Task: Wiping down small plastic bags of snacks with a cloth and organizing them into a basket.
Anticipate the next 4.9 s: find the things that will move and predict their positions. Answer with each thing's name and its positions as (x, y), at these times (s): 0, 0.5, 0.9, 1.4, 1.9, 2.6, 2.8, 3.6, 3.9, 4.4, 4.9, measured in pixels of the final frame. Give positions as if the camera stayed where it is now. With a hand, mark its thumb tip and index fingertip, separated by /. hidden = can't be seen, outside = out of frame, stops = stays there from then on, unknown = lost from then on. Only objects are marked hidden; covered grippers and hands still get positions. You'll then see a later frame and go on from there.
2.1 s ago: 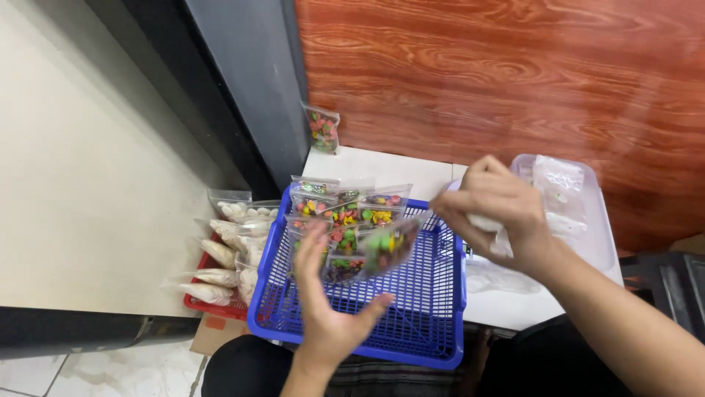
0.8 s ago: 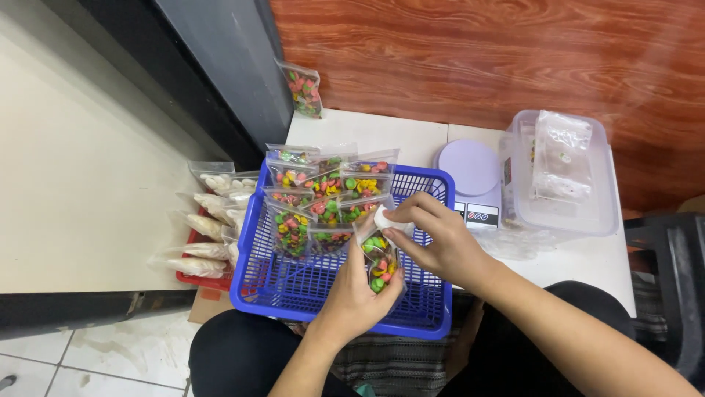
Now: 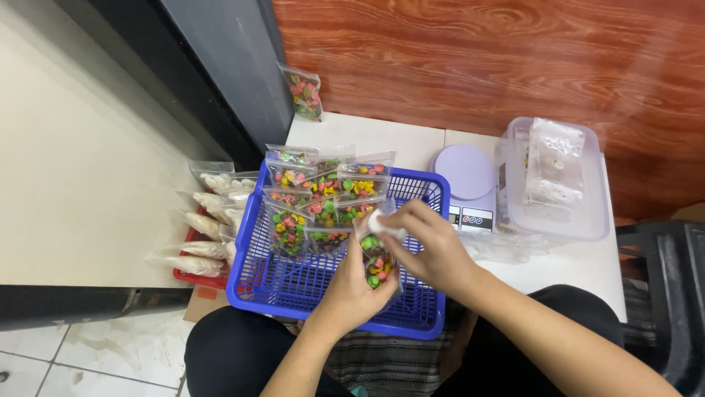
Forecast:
white wiping cloth: (383, 224) (388, 218) (396, 216) (377, 260) (376, 253) (400, 265) (376, 287) (371, 272) (390, 246) (408, 230) (425, 209)
clear bag of colorful snacks: (377, 256) (374, 251) (373, 254) (367, 268) (358, 249) (340, 236) (334, 234) (351, 236) (383, 254) (394, 263) (380, 258)
left hand: (400, 272)/(375, 211) (396, 271)/(377, 211) (394, 269)/(372, 213) (353, 251)/(341, 205) (357, 245)/(356, 216) (326, 234)/(353, 209) (307, 240)/(349, 213) (325, 247)/(371, 223) (389, 267)/(381, 218) (423, 289)/(392, 220) (396, 266)/(377, 228)
right hand: (378, 241)/(375, 225) (384, 233)/(382, 219) (388, 229)/(388, 215) (379, 267)/(375, 260) (377, 269)/(369, 264) (389, 278)/(391, 273) (379, 300)/(376, 299) (378, 280)/(370, 277) (391, 252)/(384, 241) (399, 238)/(395, 225) (426, 207)/(421, 199)

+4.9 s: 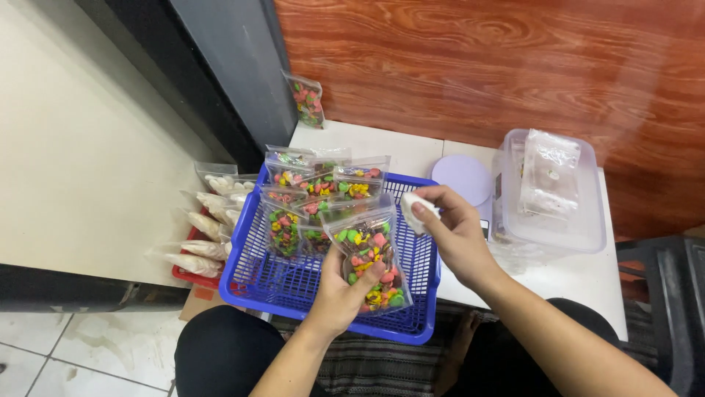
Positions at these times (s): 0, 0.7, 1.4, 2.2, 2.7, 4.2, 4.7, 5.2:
white wiping cloth: (415, 210) (390, 234) (372, 243) (336, 291) (363, 254) (378, 247) (412, 210) (445, 221)
clear bag of colorful snacks: (369, 256) (379, 260) (364, 263) (312, 246) (312, 249) (378, 266) (371, 266) (389, 259)
left hand: (383, 264)/(368, 227) (397, 269)/(392, 226) (332, 237)/(353, 208) (276, 238)/(319, 218) (267, 234)/(318, 215) (401, 301)/(392, 231) (364, 272)/(387, 241) (403, 275)/(390, 249)
right hand: (416, 207)/(411, 200) (378, 245)/(382, 232) (366, 257)/(365, 245) (346, 294)/(340, 292) (360, 268)/(358, 263) (374, 251)/(373, 240) (403, 217)/(402, 203) (446, 188)/(428, 202)

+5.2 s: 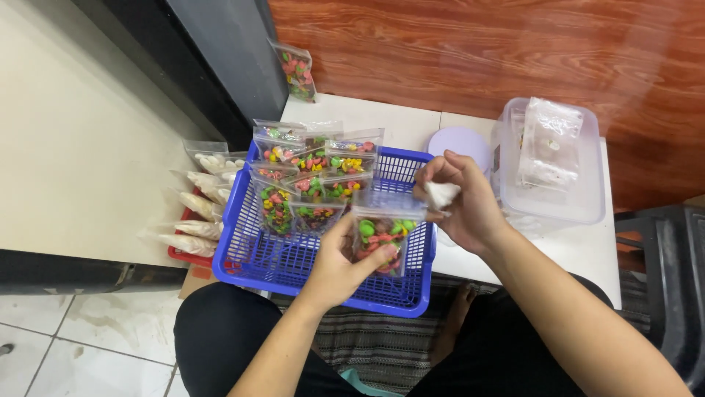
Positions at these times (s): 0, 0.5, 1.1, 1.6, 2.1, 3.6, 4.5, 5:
white wiping cloth: (441, 194) (454, 192) (399, 206) (413, 204) hidden hidden hidden hidden
clear bag of colorful snacks: (383, 234) (400, 226) (354, 216) (358, 226) (371, 209) (361, 245) (403, 155) (398, 162)
left hand: (397, 250)/(383, 224) (402, 269)/(381, 249) (390, 283)/(369, 257) (381, 271)/(362, 245) (380, 265)/(363, 232) (383, 291)/(361, 280) (379, 260)/(355, 230) (378, 258)/(355, 231)
right hand: (441, 159)/(423, 175) (419, 202)/(407, 201) (370, 205)/(363, 195) (378, 205)/(373, 185) (398, 188)/(394, 187) (369, 209)/(364, 197) (437, 136)/(429, 133) (426, 141)/(422, 134)

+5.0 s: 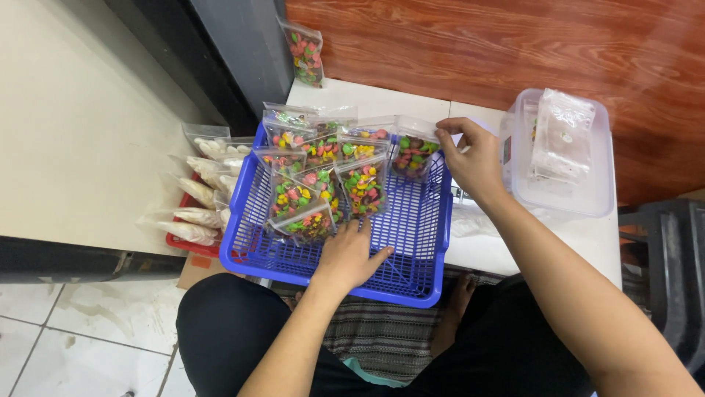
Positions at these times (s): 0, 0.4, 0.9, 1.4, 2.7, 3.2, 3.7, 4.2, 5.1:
white wiping cloth: hidden hidden hidden hidden hidden (386, 185) (389, 177) (383, 202) (394, 174)
clear bag of colorful snacks with round sticker: (304, 54) (304, 54) (304, 54) (304, 54) (376, 228) (386, 256) (374, 222) (373, 206) (382, 212)
left hand: (389, 249)/(365, 220) (391, 254)/(367, 235) (398, 261)/(377, 240) (407, 271)/(385, 253) (399, 249)/(390, 219) (409, 241)/(389, 183) (396, 231)/(377, 177) (392, 230)/(380, 176) (387, 236)/(384, 178)
right hand: (442, 130)/(438, 123) (453, 127)/(451, 112) (401, 170)/(402, 171) (353, 73)/(344, 60) (419, 169)/(398, 189) (380, 210)/(366, 181) (390, 191)/(373, 182) (385, 208)/(390, 199) (393, 184)/(394, 175)

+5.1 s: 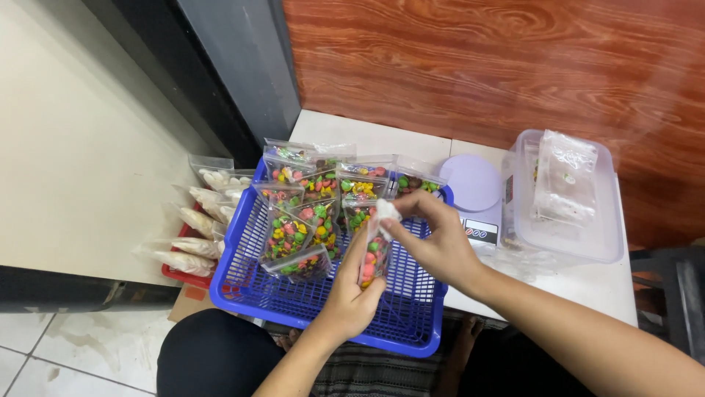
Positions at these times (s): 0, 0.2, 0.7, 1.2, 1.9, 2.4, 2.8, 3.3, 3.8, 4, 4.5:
white wiping cloth: (387, 213) (370, 244) (376, 233) (366, 254) (350, 300) (361, 279) (367, 273) (380, 243) (383, 242) (380, 257) (389, 234)
clear bag of colorful snacks with round sticker: (373, 251) (365, 263) (362, 268) (346, 259) (313, 257) (327, 263) (341, 265) (360, 269) (368, 276) (371, 280) (376, 279)
left hand: (379, 276)/(377, 216) (375, 274)/(367, 213) (341, 240)/(354, 209) (329, 228)/(352, 216) (273, 265)/(340, 233) (270, 276)/(339, 220) (290, 265)/(346, 221) (323, 254)/(366, 225) (333, 255)/(380, 230) (332, 256)/(380, 234) (342, 256)/(367, 237)
right hand: (385, 223)/(387, 214) (371, 250)/(373, 237) (373, 249)/(370, 237) (361, 274)/(358, 264) (355, 303)/(353, 294) (358, 294)/(362, 278) (362, 286)/(368, 271) (371, 261)/(378, 246) (375, 258)/(383, 244) (374, 264)/(380, 250) (379, 249)/(386, 236)

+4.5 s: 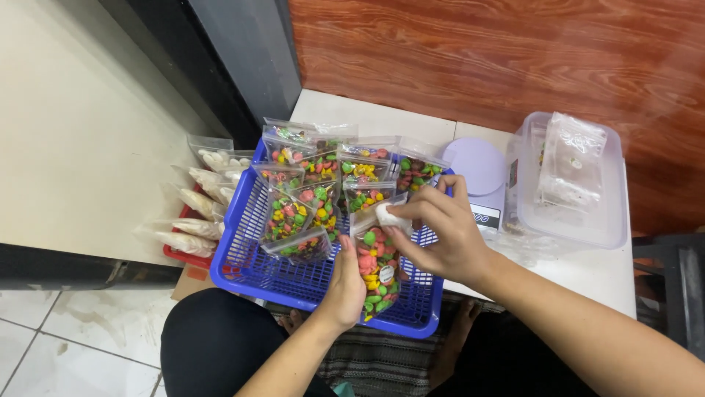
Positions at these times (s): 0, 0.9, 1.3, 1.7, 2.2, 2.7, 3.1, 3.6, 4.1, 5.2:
white wiping cloth: (392, 216) (392, 215) (384, 231) (387, 225) (393, 230) (399, 206) (393, 212) (384, 231) (399, 211) (345, 299)
clear bag of colorful snacks with round sticker: (378, 261) (377, 261) (380, 261) (375, 258) (371, 261) (374, 261) (379, 265) (377, 266) (379, 266) (332, 235)
left hand: (344, 238)/(369, 220) (351, 242)/(381, 235) (359, 240)/(388, 216) (345, 236)/(383, 214) (338, 230)/(384, 226) (342, 227)/(392, 225) (358, 234)/(395, 224) (357, 242)/(388, 215) (357, 234)/(406, 241) (287, 216)/(361, 196)
right hand: (382, 230)/(389, 218) (385, 230)/(390, 216) (379, 240)/(383, 225) (381, 236)/(384, 221) (385, 235)/(387, 225) (391, 217)/(390, 204) (383, 227)/(388, 211) (379, 240)/(385, 224) (389, 219)/(390, 209) (351, 300)/(352, 300)

